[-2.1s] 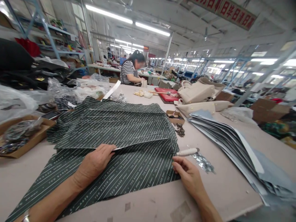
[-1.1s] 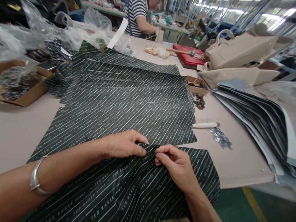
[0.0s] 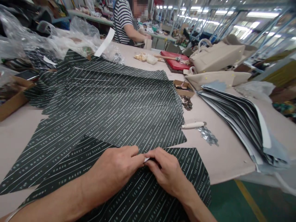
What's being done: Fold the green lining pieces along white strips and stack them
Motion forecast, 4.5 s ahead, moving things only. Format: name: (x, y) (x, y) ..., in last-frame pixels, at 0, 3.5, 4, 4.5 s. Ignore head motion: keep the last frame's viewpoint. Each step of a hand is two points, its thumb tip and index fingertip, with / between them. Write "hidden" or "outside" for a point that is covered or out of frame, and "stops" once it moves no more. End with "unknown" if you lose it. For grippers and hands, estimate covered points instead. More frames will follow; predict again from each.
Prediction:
green striped lining piece with white strip: (134, 191) (135, 162) (128, 166) (129, 167)
small silver washer: hidden (197, 130) (138, 149) (135, 149)
left hand: (142, 159)/(141, 163) (125, 161)/(141, 154) (129, 164)/(139, 154) (130, 164)/(139, 154)
right hand: (149, 161)/(143, 157) (197, 130)/(197, 133) (141, 150)/(141, 152) (137, 149)/(138, 150)

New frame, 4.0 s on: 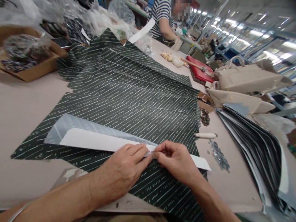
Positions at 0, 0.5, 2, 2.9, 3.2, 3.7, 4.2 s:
green striped lining piece with white strip: (141, 166) (139, 167) (144, 172) (139, 161) (140, 171) (135, 172) (136, 174)
white-handled pressing tool: (206, 136) (206, 136) (186, 153) (177, 154) (161, 169) (139, 139) (192, 144)
left hand: (143, 165)/(154, 157) (142, 165)/(153, 157) (145, 164)/(154, 157) (143, 164)/(153, 156) (145, 167)/(152, 159) (141, 163)/(149, 160) (142, 165)/(144, 166)
right hand: (157, 154)/(156, 156) (152, 151)/(151, 152) (216, 139)/(208, 155) (179, 140)/(179, 161) (150, 156)/(154, 177) (117, 129)/(130, 150) (173, 129)/(178, 154)

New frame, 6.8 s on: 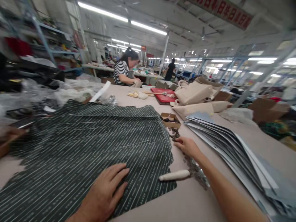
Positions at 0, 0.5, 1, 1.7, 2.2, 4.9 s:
green striped lining piece with white strip: (95, 179) (95, 179) (94, 199) (96, 213) (87, 210) outside
left hand: (121, 182)/(126, 170) (100, 163)/(104, 156) (93, 178)/(98, 167) (72, 189)/(84, 182) (68, 195)/(93, 173) outside
right hand: (174, 143)/(173, 143) (176, 144)/(179, 148) unknown

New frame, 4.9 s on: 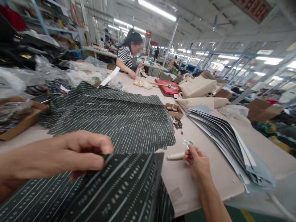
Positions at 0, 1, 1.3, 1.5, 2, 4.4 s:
green striped lining piece with white strip: (106, 191) (119, 204) (121, 202) (121, 203) (121, 204) (130, 186)
small dark metal snap: (188, 147) (144, 173) (146, 173) (143, 175) (141, 175) hidden
left hand: (113, 167)/(106, 169) (137, 178)/(136, 181) (138, 177)/(136, 179) (138, 177)/(139, 181) (136, 178)/(137, 183) (126, 187)/(137, 179)
right hand: (188, 145)/(188, 149) (147, 172)/(144, 175) (147, 174)/(144, 176) (144, 176)/(142, 179) (144, 177)/(139, 180) (188, 144)/(186, 146)

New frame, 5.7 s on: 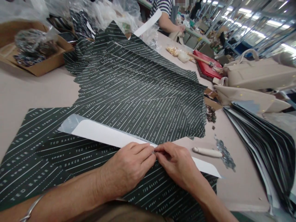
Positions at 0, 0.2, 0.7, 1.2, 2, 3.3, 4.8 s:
green striped lining piece with white strip: (139, 170) (140, 169) (139, 174) (137, 169) (138, 171) (140, 172) outside
white-handled pressing tool: (207, 152) (207, 152) (241, 152) (182, 157) (175, 152) (191, 135) (199, 136)
left hand: (150, 163)/(156, 157) (151, 163)/(159, 157) (151, 163)/(159, 157) (152, 164)/(157, 156) (152, 162)/(155, 159) (144, 156)/(152, 151) unknown
right hand: (158, 153)/(153, 153) (179, 147)/(174, 143) (242, 151)/(239, 142) (205, 141)/(200, 162) (161, 139)/(170, 160) (181, 132)/(192, 141) outside/(295, 132)

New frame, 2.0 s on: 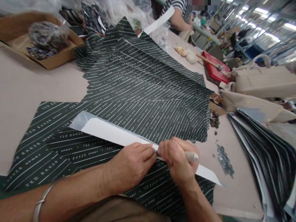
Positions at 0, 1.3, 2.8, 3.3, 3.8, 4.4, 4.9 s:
green striped lining piece with white strip: (141, 170) (143, 172) outside (280, 149) stops
green striped lining piece with white strip: (111, 120) (111, 120) (111, 120) (111, 120) (122, 130) (118, 142) (125, 187)
white-handled pressing tool: (178, 155) (193, 139) (201, 141) stops
small dark metal snap: hidden hidden hidden hidden hidden (229, 165) (161, 175)
left hand: (155, 163)/(157, 159) (148, 156)/(155, 152) unknown
right hand: (167, 142)/(173, 163) (184, 135)/(194, 145) outside (215, 133)/(212, 134) (222, 133)/(217, 137) (234, 169)/(225, 164) (165, 176)/(159, 175)

